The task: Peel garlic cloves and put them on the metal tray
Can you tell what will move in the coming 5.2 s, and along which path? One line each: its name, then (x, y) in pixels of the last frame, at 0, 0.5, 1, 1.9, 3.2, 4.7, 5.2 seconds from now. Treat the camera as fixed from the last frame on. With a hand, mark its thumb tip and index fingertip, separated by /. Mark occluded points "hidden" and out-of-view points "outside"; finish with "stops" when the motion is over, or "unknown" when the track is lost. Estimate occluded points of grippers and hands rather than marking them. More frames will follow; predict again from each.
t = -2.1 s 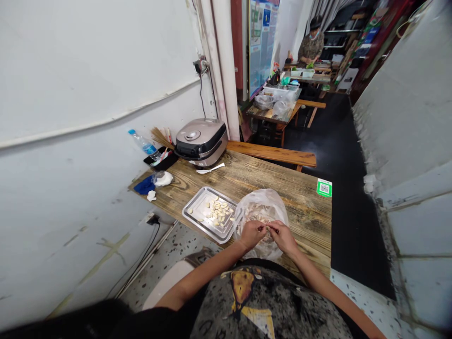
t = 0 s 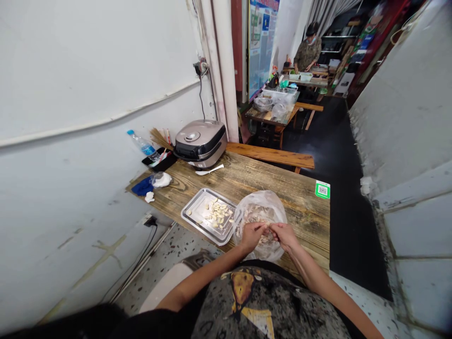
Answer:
left hand: (266, 225)/(269, 228) (267, 224)/(267, 226) (268, 224)/(270, 224) (267, 224)/(268, 224) (261, 222)/(264, 224) (271, 228)/(274, 221) (270, 220)/(274, 225)
right hand: (269, 226)/(272, 230) (269, 223)/(267, 226) (270, 224)/(268, 226) (270, 221)/(270, 228) (270, 223)/(266, 221) (276, 222)/(275, 224) (273, 220)/(271, 219)

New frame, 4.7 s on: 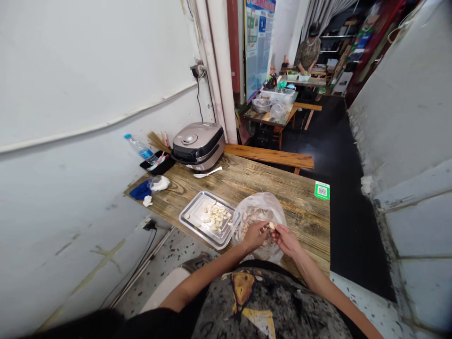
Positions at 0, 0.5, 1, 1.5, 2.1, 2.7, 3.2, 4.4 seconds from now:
garlic clove: (272, 226) (268, 222) (268, 223) (268, 222) (267, 223) (267, 222) (262, 220) (266, 224)
left hand: (269, 231)/(272, 224) (268, 224)/(272, 228) (267, 226)/(270, 222) (266, 228)/(269, 222) (266, 228)/(268, 225) (266, 225)/(268, 226) (263, 220)/(266, 220) (264, 227)/(268, 227)
right hand: (274, 225)/(273, 227) (272, 224)/(269, 223) (269, 222)/(268, 224) (269, 223)/(267, 226) (268, 224)/(266, 229) (271, 224)/(270, 226) (271, 223)/(271, 230) (268, 229)/(264, 226)

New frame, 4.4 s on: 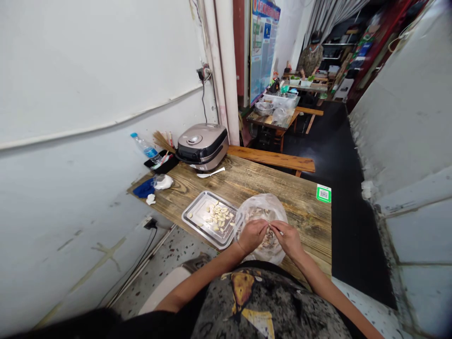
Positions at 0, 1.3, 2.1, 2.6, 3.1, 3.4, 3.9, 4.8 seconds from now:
garlic clove: (269, 224) (269, 224) (268, 220) (270, 229) (266, 223) (269, 221) (281, 233) outside
left hand: (268, 227)/(272, 227) (266, 224)/(268, 228) (269, 223)/(268, 222) (267, 228)/(264, 236) (266, 218)/(261, 227) (266, 221)/(266, 227) (275, 233)/(281, 230) outside
right hand: (271, 228)/(267, 226) (273, 226)/(268, 226) (272, 222)/(271, 221) (272, 221)/(270, 234) (267, 222)/(268, 231) (272, 221)/(269, 227) (281, 239)/(283, 231) outside

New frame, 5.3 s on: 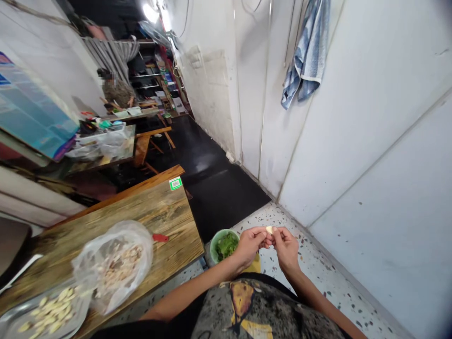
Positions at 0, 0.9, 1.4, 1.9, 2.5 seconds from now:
garlic clove: (269, 230) (234, 144) (221, 127) (202, 129) (188, 130)
left hand: (270, 234)/(273, 235) (234, 143)/(236, 144) (221, 125)/(221, 127) (203, 128)/(201, 127) (185, 128)/(188, 130)
right hand: (275, 228)/(271, 234) (236, 143)/(236, 147) (222, 125)/(223, 129) (201, 129)/(203, 131) (188, 129)/(191, 132)

